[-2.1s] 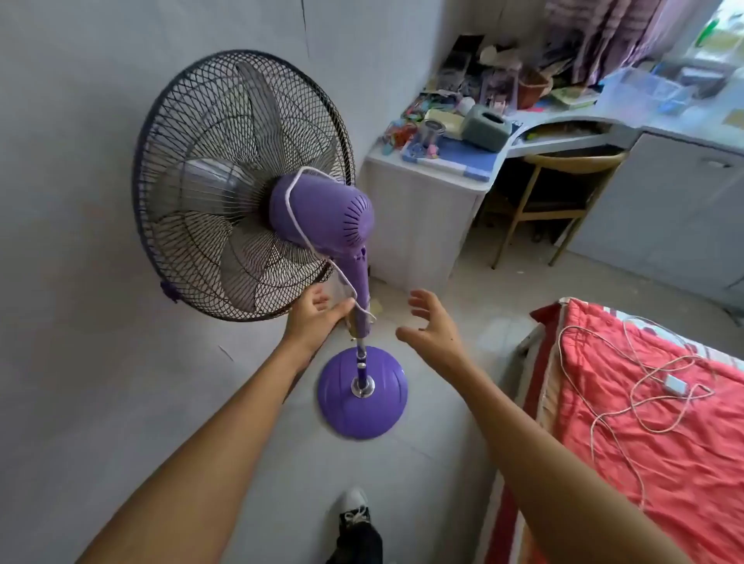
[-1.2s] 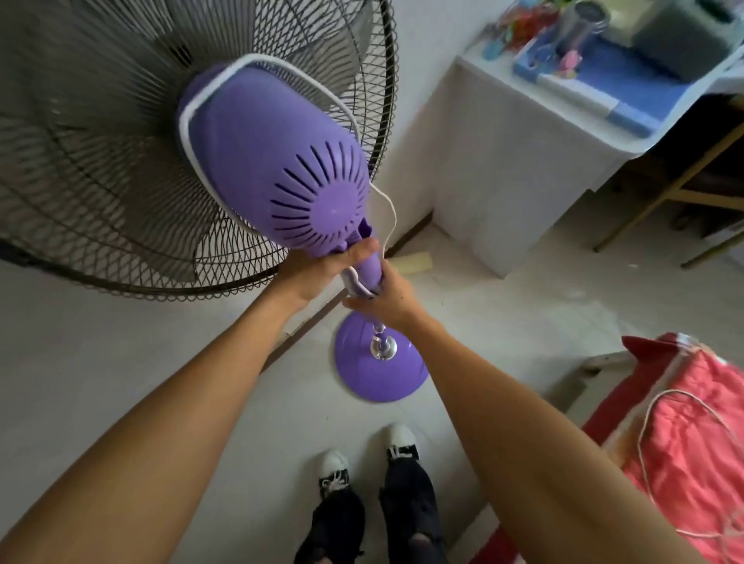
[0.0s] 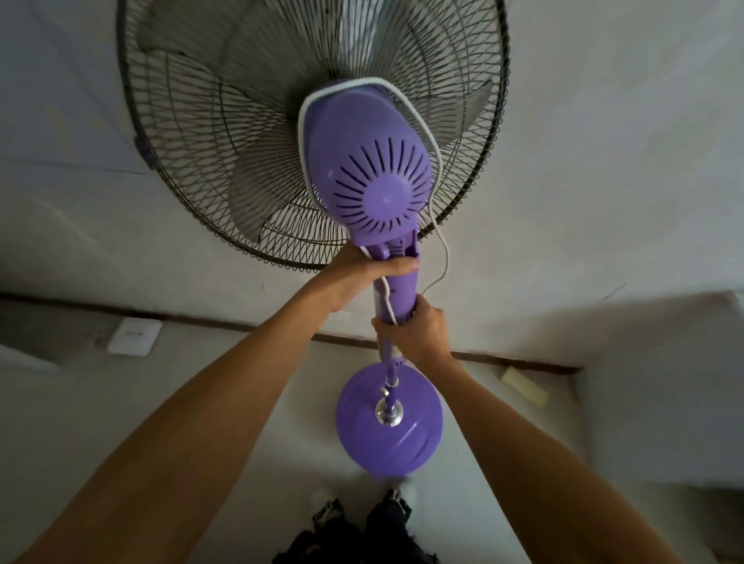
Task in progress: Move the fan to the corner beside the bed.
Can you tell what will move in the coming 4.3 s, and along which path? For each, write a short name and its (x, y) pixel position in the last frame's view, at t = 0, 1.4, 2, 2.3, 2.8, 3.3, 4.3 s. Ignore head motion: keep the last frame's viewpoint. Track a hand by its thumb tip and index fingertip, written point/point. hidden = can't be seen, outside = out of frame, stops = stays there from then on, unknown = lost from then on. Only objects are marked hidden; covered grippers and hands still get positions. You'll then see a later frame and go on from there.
purple pedestal fan: (374, 215) outside hidden hidden hidden hidden hidden
white power cord: (320, 209) outside hidden hidden hidden hidden hidden
left hand: (413, 267)/(406, 251) outside outside unknown
right hand: (374, 321)/(400, 309) outside outside outside unknown

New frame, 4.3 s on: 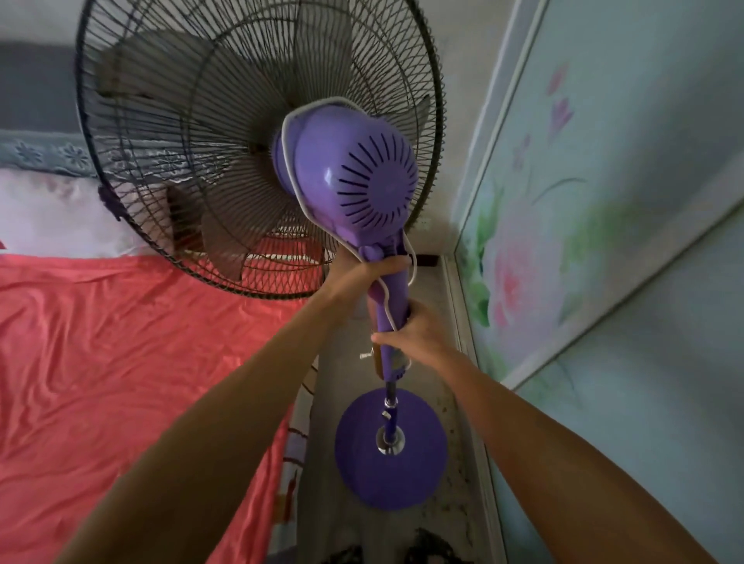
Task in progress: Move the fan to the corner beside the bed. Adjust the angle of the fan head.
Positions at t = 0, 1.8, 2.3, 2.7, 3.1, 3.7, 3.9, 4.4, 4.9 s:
purple pedestal fan: (363, 221) (366, 240) (364, 227) (365, 222) (377, 213) (383, 213) (383, 216) (374, 221) (378, 223)
white power cord: (323, 229) (365, 208) (369, 208) (385, 199) (432, 183) stops
left hand: (406, 264)/(387, 245) (404, 231)/(399, 231) (399, 225)/(400, 225) (411, 224)/(410, 224) (392, 203)/(397, 152) (413, 198)/(397, 150) (407, 201)/(399, 150) stops
right hand: (369, 339)/(388, 318) (389, 267)/(396, 255) (383, 267)/(392, 255) (388, 262)/(395, 244) (396, 201)/(414, 160) (413, 196)/(406, 155) (412, 211)/(404, 169) (383, 225)/(389, 216) (396, 233)/(393, 221)

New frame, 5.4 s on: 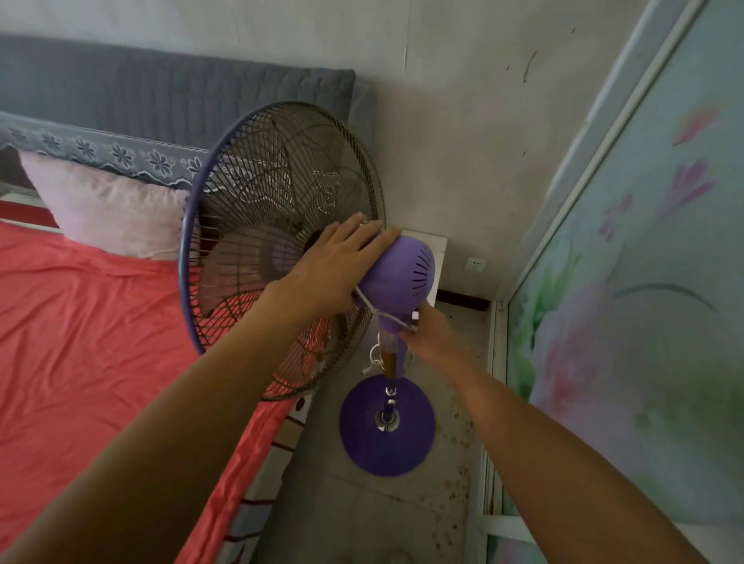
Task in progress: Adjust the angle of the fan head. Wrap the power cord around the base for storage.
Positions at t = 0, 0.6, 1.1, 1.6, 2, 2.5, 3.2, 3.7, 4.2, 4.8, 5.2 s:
white power cord: (384, 315) (399, 325) (407, 330) (446, 262) (506, 409) (399, 453) (418, 437) (414, 435) (399, 437) (409, 432) (404, 421)
left hand: (366, 307)/(391, 226) (365, 379)/(373, 373) (370, 334)/(370, 329) (404, 260)/(410, 262) (434, 360)/(436, 367) (385, 416)/(384, 421) (404, 384)/(416, 404) (415, 384)/(417, 394) (406, 430)/(413, 424) (408, 448)/(402, 443) (403, 416)/(402, 423)
right hand: (394, 329)/(402, 303) (439, 346)/(432, 353) (418, 366)/(412, 366) (449, 320)/(443, 301) (473, 350)/(470, 361) (444, 422)/(432, 440) (424, 445)/(419, 451) (411, 524)/(419, 530) (440, 481)/(438, 476) (430, 420)/(448, 419) (454, 432)/(452, 433)

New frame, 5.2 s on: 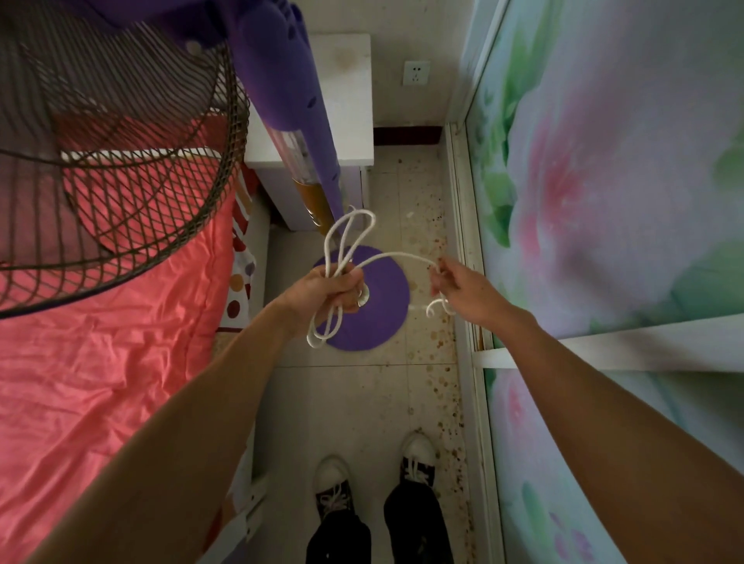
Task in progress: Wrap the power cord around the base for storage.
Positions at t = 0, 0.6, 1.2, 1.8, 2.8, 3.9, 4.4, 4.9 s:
white power cord: (343, 273) (362, 286) (338, 285) (357, 289) (422, 300) (442, 225) (427, 271) (422, 264)
left hand: (359, 277)/(358, 286) (375, 275)/(383, 292) (356, 275)/(356, 294) (361, 264)/(387, 284) (377, 316)/(417, 261) (420, 225)/(410, 222) (398, 279)/(393, 283) (400, 272)/(384, 281)
right hand: (434, 277)/(432, 280) (392, 335)/(391, 364) (416, 318)/(422, 324) (398, 336)/(380, 326) (418, 314)/(424, 330) (470, 289)/(459, 295) (474, 275)/(465, 277) (482, 228)/(470, 225)

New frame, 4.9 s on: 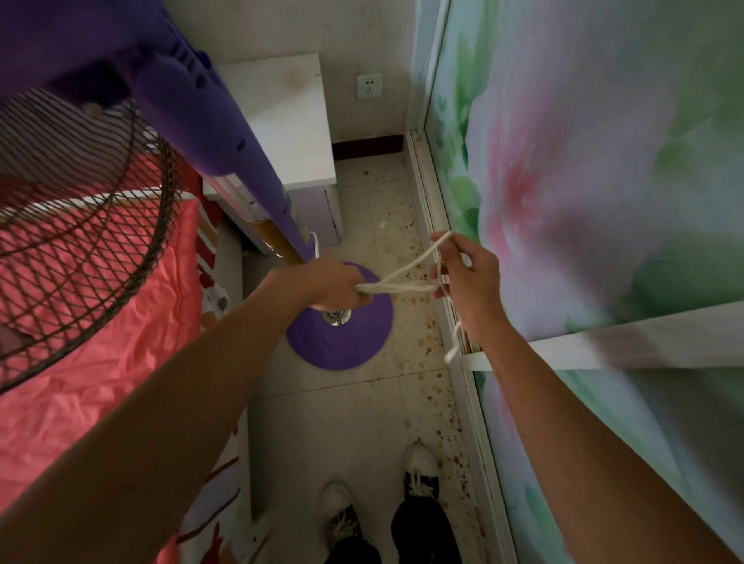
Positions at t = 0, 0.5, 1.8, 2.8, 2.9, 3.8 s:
white power cord: (389, 285) (392, 259) (380, 313) (390, 309) (390, 309) (359, 302)
left hand: (368, 295)/(354, 305) (374, 264)/(366, 268) (357, 307)/(360, 309) (356, 298)/(361, 290) (350, 305)/(356, 293) (335, 297)/(343, 284)
right hand: (443, 242)/(431, 240) (371, 319)/(371, 312) (375, 285)/(386, 304) (374, 328)/(368, 340) (381, 336)/(376, 334) (367, 299)/(360, 305)

